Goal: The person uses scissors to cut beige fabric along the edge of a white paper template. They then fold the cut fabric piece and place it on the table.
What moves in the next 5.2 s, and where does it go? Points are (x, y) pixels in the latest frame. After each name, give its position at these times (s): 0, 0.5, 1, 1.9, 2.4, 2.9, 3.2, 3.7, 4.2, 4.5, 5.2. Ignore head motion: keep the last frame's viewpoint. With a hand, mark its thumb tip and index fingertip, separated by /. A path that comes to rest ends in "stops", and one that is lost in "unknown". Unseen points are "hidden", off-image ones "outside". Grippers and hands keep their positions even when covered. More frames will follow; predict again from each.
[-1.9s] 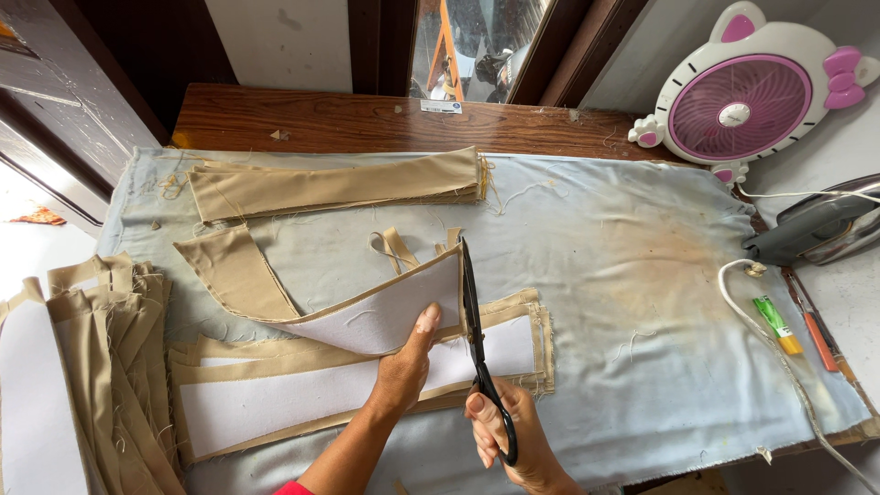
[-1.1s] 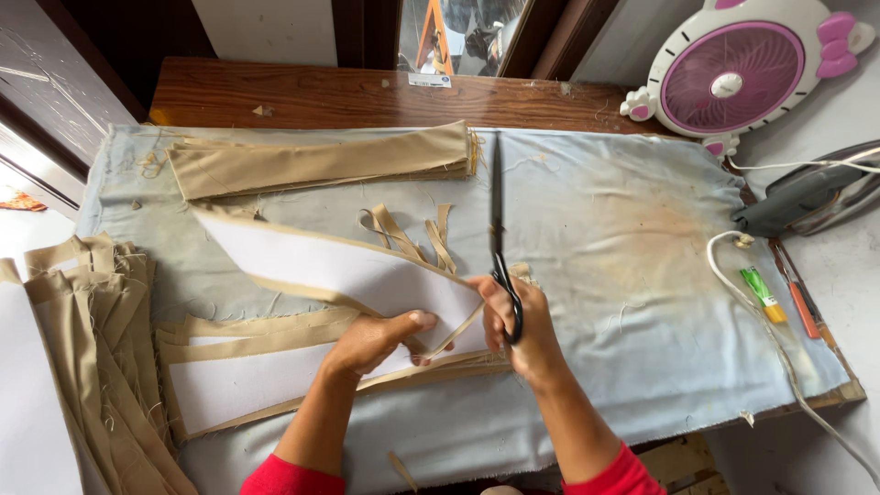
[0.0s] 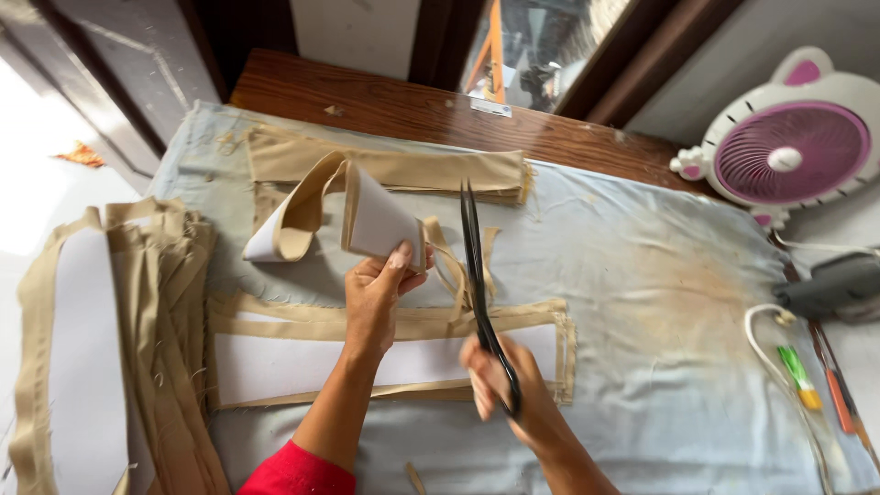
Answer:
black tailor's scissors: (483, 309) (477, 364) (473, 362) (468, 371) (468, 370) (470, 370) (472, 370) (511, 342) (601, 293) (608, 303) (608, 303)
beige fabric piece with white template: (327, 193) (330, 201) (327, 210) (337, 215) (333, 214) (336, 213) (336, 212) (329, 210) (336, 217) (345, 210) (438, 317)
left hand: (407, 248)/(425, 250) (409, 245)/(425, 261) (408, 245)/(424, 264) (413, 247)/(417, 266) (414, 247)/(420, 265) (417, 248)/(423, 266) (414, 251)/(430, 265) (412, 245)/(416, 264) (413, 247)/(409, 251) (443, 262)/(436, 254) (370, 225)/(363, 218)
right hand: (470, 356)/(464, 366) (486, 426)/(491, 438) (477, 426)/(488, 436) (470, 434)/(480, 445) (472, 436)/(483, 444) (472, 431)/(485, 445) (473, 433)/(488, 446) (499, 408)/(507, 399) (597, 338)/(613, 329) (563, 288)/(556, 280) (514, 379)/(504, 383)

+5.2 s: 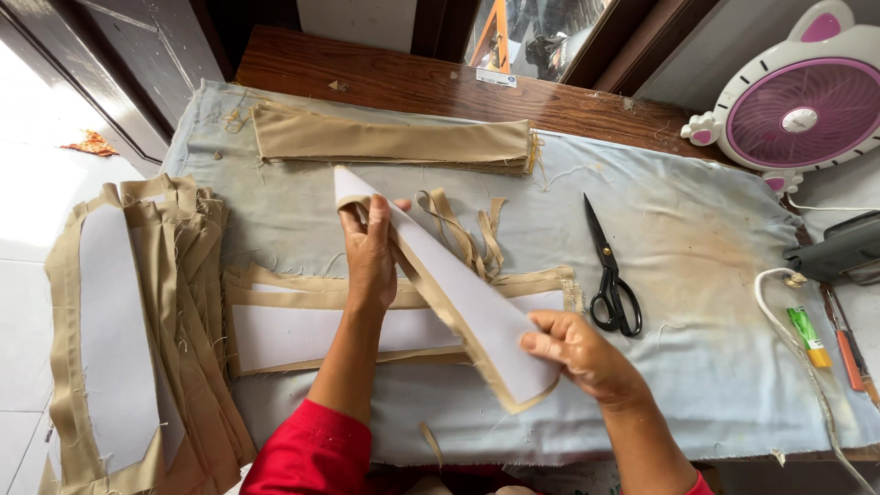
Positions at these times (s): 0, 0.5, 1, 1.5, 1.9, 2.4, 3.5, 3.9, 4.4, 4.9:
beige fabric piece with white template: (447, 286) (395, 256) (440, 268) (439, 311) (438, 201) (460, 281) (504, 311) (519, 303) (512, 289) (516, 277)
bunch of beige fabric scraps: (467, 234) (448, 222) hidden hidden hidden hidden hidden hidden hidden hidden
left hand: (376, 199)/(368, 194) (360, 201)/(354, 203) (413, 214)/(397, 210) (384, 238)/(361, 221) (354, 162)/(343, 133) (375, 235)/(378, 258) (465, 291)/(461, 287) (461, 296)/(457, 289) (457, 304)/(451, 301) (411, 279)/(404, 285)
right hand: (524, 341)/(515, 346) (461, 247)/(459, 236) (544, 350)/(533, 336) (441, 323)/(438, 289) (499, 232)/(477, 173) (429, 257)/(440, 266) (480, 287)/(480, 283) (474, 288)/(447, 278) (478, 266)/(469, 269) (463, 314)/(463, 312)

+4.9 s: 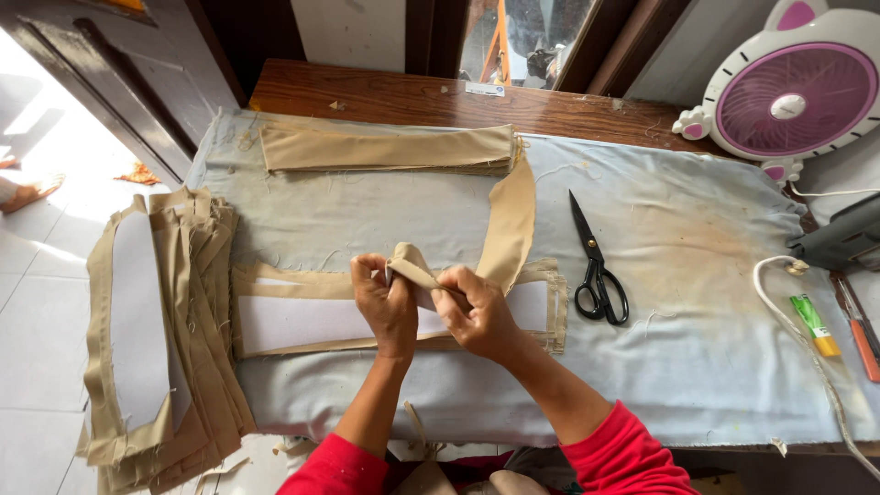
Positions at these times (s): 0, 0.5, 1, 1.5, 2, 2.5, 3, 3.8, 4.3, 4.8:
beige fabric piece with white template: (488, 261) (509, 266) (509, 256) (502, 262) (509, 267) (506, 262) (500, 267) (481, 282) (481, 290) (412, 292)
left hand: (395, 268)/(387, 272) (433, 283)/(431, 278) (417, 265)/(411, 252) (435, 266)/(434, 257) (425, 272)/(415, 279) (425, 268)/(416, 260) (400, 265)/(399, 245) (402, 243)/(402, 233) (390, 236)/(391, 229) (311, 215)/(312, 227)
right hand: (437, 294)/(437, 293) (450, 268)/(440, 260) (461, 263)/(462, 263) (453, 273)/(451, 261) (446, 278)/(437, 270) (443, 272)/(450, 258) (445, 288)/(449, 272) (421, 294)/(415, 291) (417, 303)/(413, 295) (433, 367)/(443, 366)

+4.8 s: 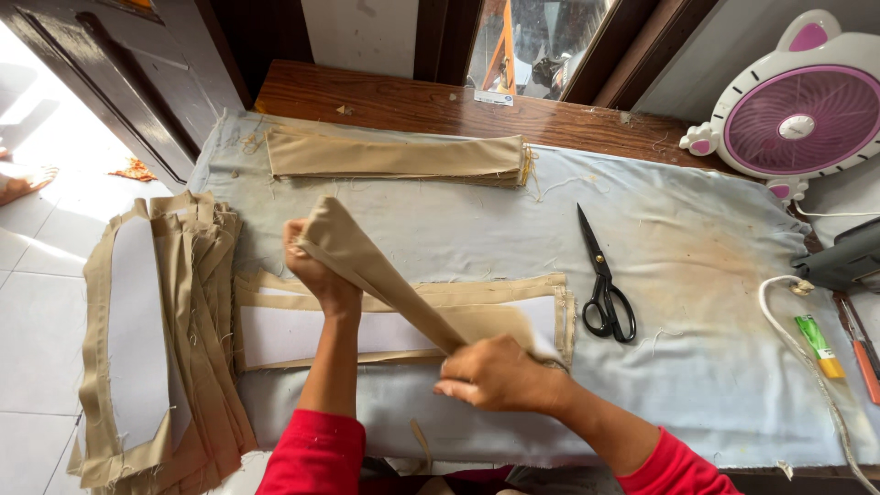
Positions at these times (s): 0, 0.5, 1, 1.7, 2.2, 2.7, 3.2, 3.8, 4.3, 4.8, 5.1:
beige fabric piece with white template: (419, 309) (476, 343) (473, 329) (458, 359) (460, 361) (462, 366) (458, 365) (461, 365) (463, 368) (462, 372) (423, 300)
left hand: (317, 227)/(318, 240) (402, 270)/(400, 251) (391, 255)/(385, 243) (440, 296)/(431, 254) (434, 302)/(431, 266) (424, 306)/(422, 265) (450, 276)/(440, 269) (446, 282)/(439, 281) (442, 285)/(434, 281) (435, 266)/(425, 266) (328, 206)/(326, 218)
right hand: (439, 388)/(449, 386) (437, 276)/(446, 285) (444, 282)/(452, 289) (454, 244)/(447, 245) (483, 220)/(478, 220) (481, 265)/(475, 281) (466, 239)/(462, 245) (467, 234)/(469, 240) (445, 262)/(447, 268) (475, 234)/(467, 225) (497, 355)/(476, 307)

